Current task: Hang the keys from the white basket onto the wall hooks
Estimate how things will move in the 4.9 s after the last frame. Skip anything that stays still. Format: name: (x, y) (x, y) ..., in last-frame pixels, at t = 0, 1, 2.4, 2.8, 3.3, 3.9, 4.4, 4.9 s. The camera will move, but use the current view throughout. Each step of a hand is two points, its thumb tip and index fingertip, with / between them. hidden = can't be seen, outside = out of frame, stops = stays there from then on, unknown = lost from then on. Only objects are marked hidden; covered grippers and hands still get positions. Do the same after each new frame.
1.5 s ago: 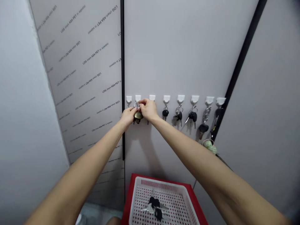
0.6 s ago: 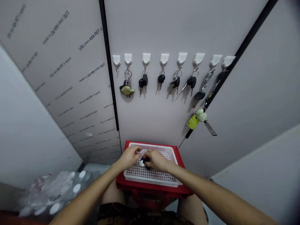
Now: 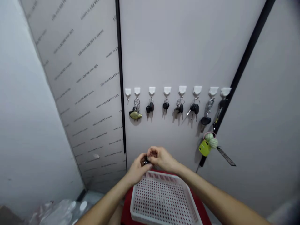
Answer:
keys with gold charm: (135, 113) (135, 113) (135, 113) (136, 110) (139, 108) (138, 91) (133, 99) (122, 86)
pair of black oval-headed keys: (150, 109) (150, 109) (150, 109) (155, 100) (154, 99) (142, 101) (137, 115) (142, 110)
black keys with wide silver key: (147, 160) (122, 101) (130, 101) (127, 97) (131, 90) (137, 70) (135, 81) (125, 61)
left hand: (152, 166)/(152, 156) (126, 104)/(125, 105) (140, 114)/(133, 105) (132, 105)/(130, 106) (131, 95)/(129, 98) (133, 78)/(133, 79) (132, 87)/(132, 88) (125, 70)/(124, 70)
right hand: (149, 159)/(148, 158) (128, 97)/(125, 97) (151, 109)/(155, 102) (156, 97)/(155, 102) (155, 93)/(154, 93) (145, 94)/(143, 95) (139, 108)/(138, 107) (140, 110)/(140, 110)

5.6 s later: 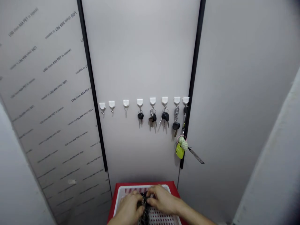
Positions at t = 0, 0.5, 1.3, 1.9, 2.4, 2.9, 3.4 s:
keys with gold charm: (142, 214) (131, 221) stops
pair of black oval-headed keys: (146, 198) (156, 211) (156, 211) hidden hidden hidden hidden
black and silver keys on ring: (153, 118) (153, 117) (147, 140) hidden hidden hidden hidden
bunch of long black-headed keys: (165, 117) (165, 117) (165, 117) (165, 117) (171, 107) (169, 112) (170, 105)
keys with metal clip: (176, 123) (176, 123) (176, 123) (176, 123) (176, 123) (176, 123) (182, 120)
black keys with wide silver key: (140, 203) (144, 209) (144, 209) hidden hidden hidden hidden
left hand: (142, 209)/(145, 208) (146, 119)/(139, 113) (137, 113)/(139, 115) (134, 153)/(136, 143) (138, 123)/(138, 113) (173, 115)/(170, 109) (168, 97)/(170, 97)
right hand: (150, 196)/(146, 197) (152, 119)/(155, 113) (149, 133)/(144, 131) (165, 139)/(163, 132) (173, 104)/(170, 104) (173, 107)/(172, 109) (181, 113)/(180, 117)

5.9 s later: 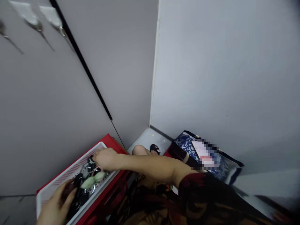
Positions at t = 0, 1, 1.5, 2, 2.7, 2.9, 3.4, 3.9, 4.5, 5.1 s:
lanyard keychain with green tag: (91, 181) (91, 181) (91, 181) (91, 181) (75, 182) (67, 187) (83, 156) (95, 99) (102, 97) (101, 96)
right hand: (94, 167)/(95, 164) (45, 107)/(54, 136) (73, 172)/(81, 169) (97, 167)/(87, 175) (92, 172)/(84, 169) (87, 164)/(84, 165) (62, 128)/(59, 119) (50, 48)/(45, 47) (71, 46)/(62, 45) (66, 41)/(55, 37)

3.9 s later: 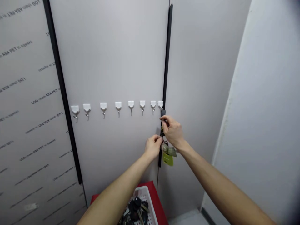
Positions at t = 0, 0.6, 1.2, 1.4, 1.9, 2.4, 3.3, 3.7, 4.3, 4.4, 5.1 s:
keys with metal clip: hidden hidden hidden hidden hidden hidden (134, 202) (130, 202) (125, 187) (125, 186) (152, 139)
lanyard keychain with green tag: (168, 149) (168, 147) (168, 146) (168, 146) (168, 146) (166, 147) (160, 144) stops
left hand: (162, 139)/(165, 142) (164, 134)/(167, 137) (165, 134)/(167, 137) (165, 133)/(168, 136) (165, 132)/(168, 135) (162, 134)/(165, 137) (128, 195)/(132, 192) (124, 205)/(130, 195) (121, 190)/(125, 187) (118, 186)/(122, 184) (148, 143)/(149, 136)
right hand: (163, 122)/(160, 120) (167, 117)/(161, 115) (166, 116)/(161, 112) (167, 115)/(161, 113) (168, 114)/(163, 111) (164, 117)/(159, 115) (139, 202)/(137, 200) (134, 198)/(131, 200) (127, 181)/(129, 180) (128, 179)/(129, 176) (153, 130)/(151, 130)

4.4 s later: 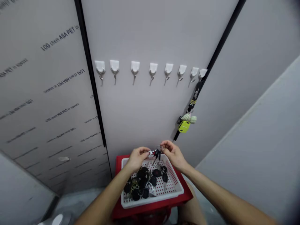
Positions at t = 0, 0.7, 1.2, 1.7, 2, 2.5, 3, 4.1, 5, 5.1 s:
pair of black oval-headed keys: hidden hidden hidden hidden hidden hidden (181, 179) (159, 180) (171, 136) (174, 112)
black and silver keys on ring: hidden hidden hidden (168, 176) (161, 174) (165, 149) (179, 83) (177, 91) stops
keys with metal clip: (156, 154) (197, 113) (192, 96) (190, 98) stops
left hand: (149, 153)/(151, 152) (196, 116)/(196, 109) (197, 105)/(195, 96) (163, 168)/(165, 162) (161, 176)/(162, 171) (173, 152)/(173, 149) (188, 87)/(188, 87) (149, 171)/(151, 168) (170, 137)/(171, 137) (172, 115)/(174, 117)
right hand: (162, 149)/(161, 147) (207, 103)/(201, 103) (200, 83)/(197, 84) (172, 169)/(167, 166) (167, 170)/(166, 171) (172, 142)/(171, 143) (194, 77)/(193, 75) (159, 175)/(156, 175) (170, 129)/(167, 129) (175, 107)/(173, 106)

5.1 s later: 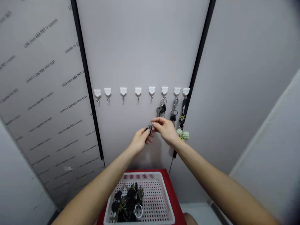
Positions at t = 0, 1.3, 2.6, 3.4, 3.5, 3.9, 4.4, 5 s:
keys with gold charm: (124, 207) (124, 207) (140, 142) (135, 118) stops
pair of black oval-headed keys: (150, 128) (150, 108) stops
bunch of long black-headed keys: hidden hidden (138, 192) (138, 192) (138, 192) (136, 194) (137, 194) (133, 170)
left hand: (150, 131)/(154, 133) (130, 194)/(135, 189) (142, 139)/(146, 139) (132, 134)/(133, 131) (131, 157)/(132, 152) (130, 203)/(134, 195) (131, 194)/(135, 188) (133, 175)/(135, 167)
right hand: (152, 124)/(151, 122) (142, 205)/(135, 203) (144, 128)/(144, 129) (145, 129)/(141, 124) (143, 155)/(138, 152) (144, 195)/(139, 192) (142, 189)/(141, 191) (135, 166)/(135, 167)

